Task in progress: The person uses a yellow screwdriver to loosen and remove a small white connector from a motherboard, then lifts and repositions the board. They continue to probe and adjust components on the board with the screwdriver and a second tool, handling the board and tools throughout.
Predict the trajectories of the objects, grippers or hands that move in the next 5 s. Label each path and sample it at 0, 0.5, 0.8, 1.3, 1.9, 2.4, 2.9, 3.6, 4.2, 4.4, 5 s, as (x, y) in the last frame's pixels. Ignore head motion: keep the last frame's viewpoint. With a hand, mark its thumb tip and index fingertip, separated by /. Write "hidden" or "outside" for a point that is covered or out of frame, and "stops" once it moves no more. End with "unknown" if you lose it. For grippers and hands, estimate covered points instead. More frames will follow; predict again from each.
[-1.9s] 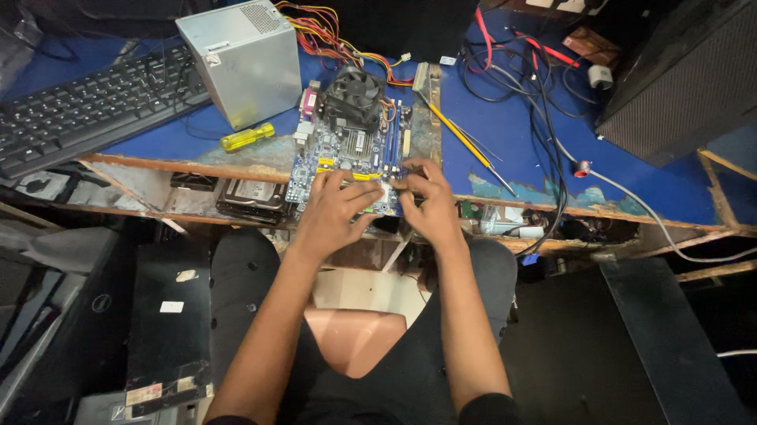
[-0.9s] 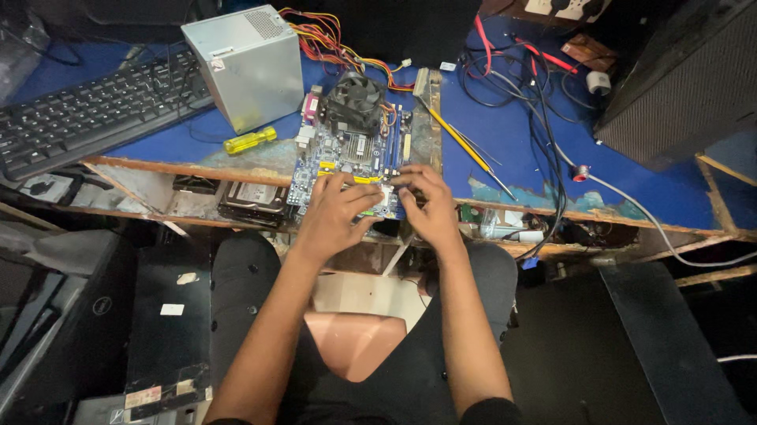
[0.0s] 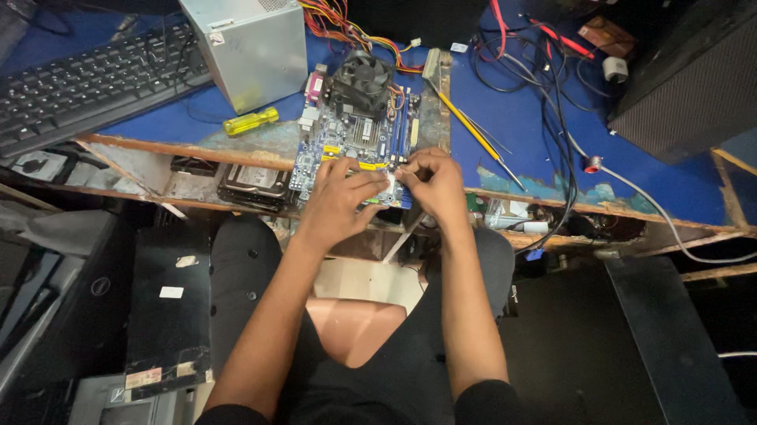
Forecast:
blue motherboard with black cooling fan: (360, 133) (360, 133) (356, 131) (361, 129) (353, 131) (353, 130) (364, 133) (395, 127) (396, 121) (397, 103) (397, 99)
left hand: (378, 208)/(387, 183) (377, 208)/(386, 185) (377, 207)/(379, 174) (370, 203)/(368, 177) (361, 195)/(370, 179) (354, 204)/(369, 183) (363, 196)/(376, 173) (401, 139)/(414, 101) (395, 115)/(409, 92) (402, 88)/(412, 64) (401, 78)/(415, 55)
right hand: (398, 174)/(408, 173) (396, 171)/(406, 171) (403, 174)/(402, 163) (381, 209)/(382, 184) (389, 208)/(381, 184) (386, 204)/(382, 186) (400, 196)/(395, 180) (413, 123)/(437, 109) (434, 114)/(446, 102) (438, 91)/(450, 79) (438, 84)/(453, 68)

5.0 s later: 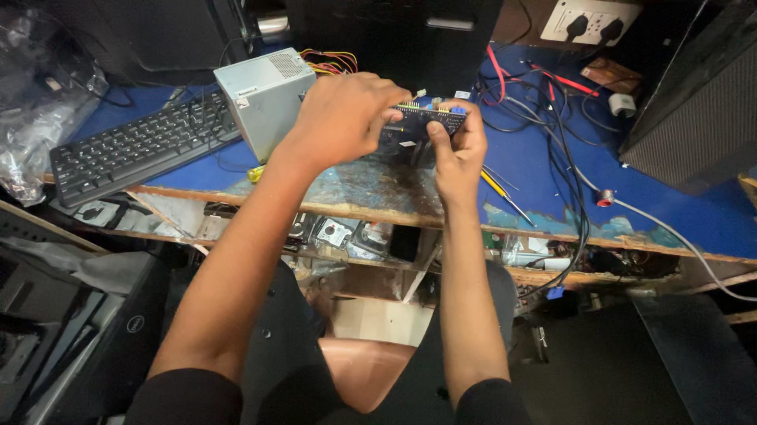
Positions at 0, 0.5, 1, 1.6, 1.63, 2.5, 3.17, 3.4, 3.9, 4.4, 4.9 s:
blue motherboard with black cooling fan: (394, 135) (395, 136) (399, 137) (407, 142) (407, 146) (365, 187) (388, 142) (394, 139) (393, 139) (392, 143) (392, 147)
left hand: (394, 117)/(405, 97) (396, 121)/(401, 99) (399, 123)/(405, 102) (405, 134)/(410, 112) (401, 142)/(406, 119) (358, 245)/(373, 215) (396, 142)/(399, 104) (402, 130)/(407, 96) (404, 126)/(405, 104) (404, 135)/(403, 110) (388, 140)/(401, 115)
right hand: (431, 120)/(444, 106) (431, 122)/(443, 109) (432, 124)/(445, 108) (437, 148)/(438, 131) (436, 154)/(437, 137) (424, 234)/(410, 219) (448, 144)/(434, 125) (455, 134)/(441, 113) (457, 130)/(441, 116) (452, 138)/(442, 121) (460, 145)/(445, 122)

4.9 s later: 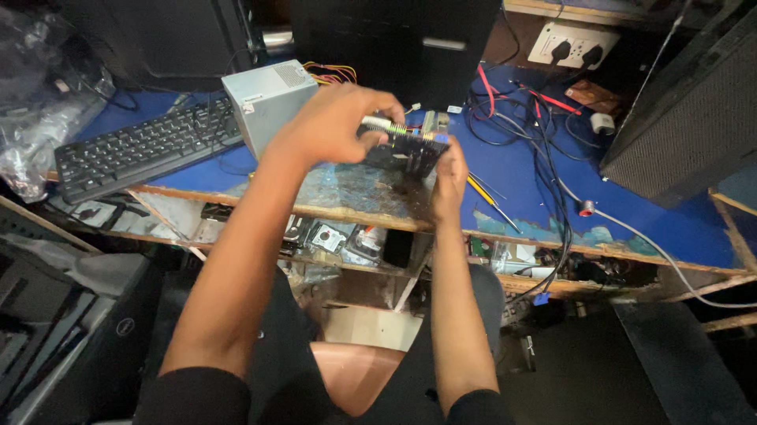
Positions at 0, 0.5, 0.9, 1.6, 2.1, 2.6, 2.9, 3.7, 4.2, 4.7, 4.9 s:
blue motherboard with black cooling fan: (387, 151) (380, 208) (377, 201) (377, 209) (372, 208) (370, 198) (366, 191) (379, 192) (390, 195) stops
long thin yellow screwdriver: (480, 189) (480, 189) (480, 189) (480, 189) (480, 189) (480, 189) (480, 189) (480, 189) (461, 177) stops
left hand: (384, 144)/(396, 121) (378, 267)/(396, 241) (395, 264)/(389, 219) (311, 155)/(312, 165) (316, 158)/(326, 161) (302, 153)/(325, 166) (313, 168)/(319, 149) (326, 187)/(323, 155) (323, 171)/(327, 165) stops
right hand: (449, 153)/(436, 132) (471, 194)/(449, 189) (430, 221)/(444, 204) (397, 260)/(400, 227) (368, 228)/(402, 201) (373, 199)/(388, 181) (374, 194)/(380, 171) (447, 174)/(454, 163) (461, 186)/(469, 179) (464, 184)/(470, 179) (467, 181)/(469, 176)

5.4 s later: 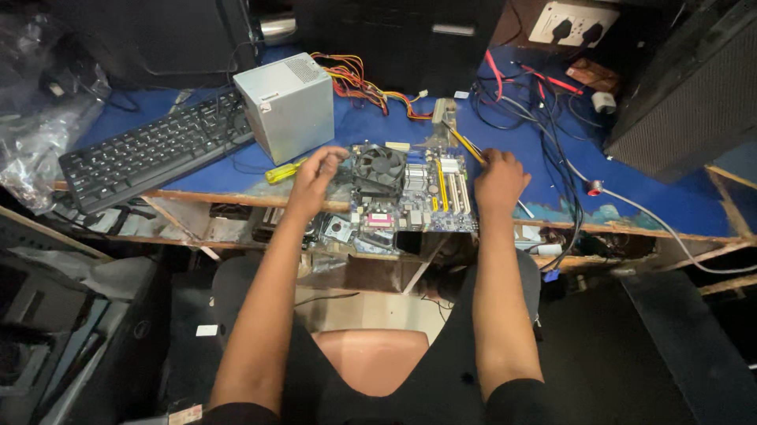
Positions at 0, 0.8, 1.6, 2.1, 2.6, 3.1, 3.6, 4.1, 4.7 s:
long thin yellow screwdriver: (481, 159) (476, 157) (479, 148) (475, 152) (555, 146) (498, 139) (501, 140) (519, 138) (490, 155)
short screwdriver with translucent yellow handle: (284, 172) (282, 172) (282, 140) (330, 128) (320, 134) (328, 137) (333, 139) (327, 142) hidden
left hand: (334, 159)/(343, 158) (280, 185)/(261, 168) (258, 141)/(261, 121) (306, 129)/(311, 107) (295, 137)/(293, 115) (308, 141)/(303, 118) (311, 143)/(307, 121) (310, 145)/(301, 125) (400, 178)/(384, 148)
right hand: (489, 165)/(486, 154) (485, 167)/(484, 157) (467, 151)/(473, 146) (459, 155)/(463, 147) (536, 137)/(544, 131) (492, 140)/(495, 131) (496, 140)/(497, 131) (511, 136)/(515, 130) (473, 154)/(490, 152)

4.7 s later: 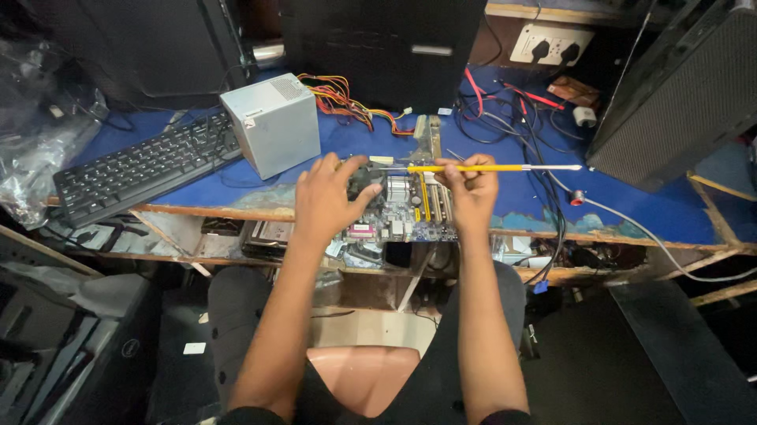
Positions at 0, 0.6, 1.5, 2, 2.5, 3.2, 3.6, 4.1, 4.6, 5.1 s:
blue motherboard with black cooling fan: (395, 201) (391, 196) (387, 196) (385, 196) (383, 194) stops
long thin yellow screwdriver: (467, 168) (490, 170) (441, 182) (444, 193) (437, 194) (456, 175) (449, 183) (442, 185) (451, 183) (463, 178)
left hand: (379, 190)/(363, 161) (382, 204)/(362, 181) stops
right hand: (452, 167)/(468, 165) (470, 165)/(491, 162) (422, 178)/(437, 178) (419, 187)/(436, 187) (413, 188)/(428, 187) (434, 170)/(455, 168) (427, 175)/(446, 176) (422, 177)/(437, 177) (429, 175)/(448, 176) (440, 172)/(461, 172)

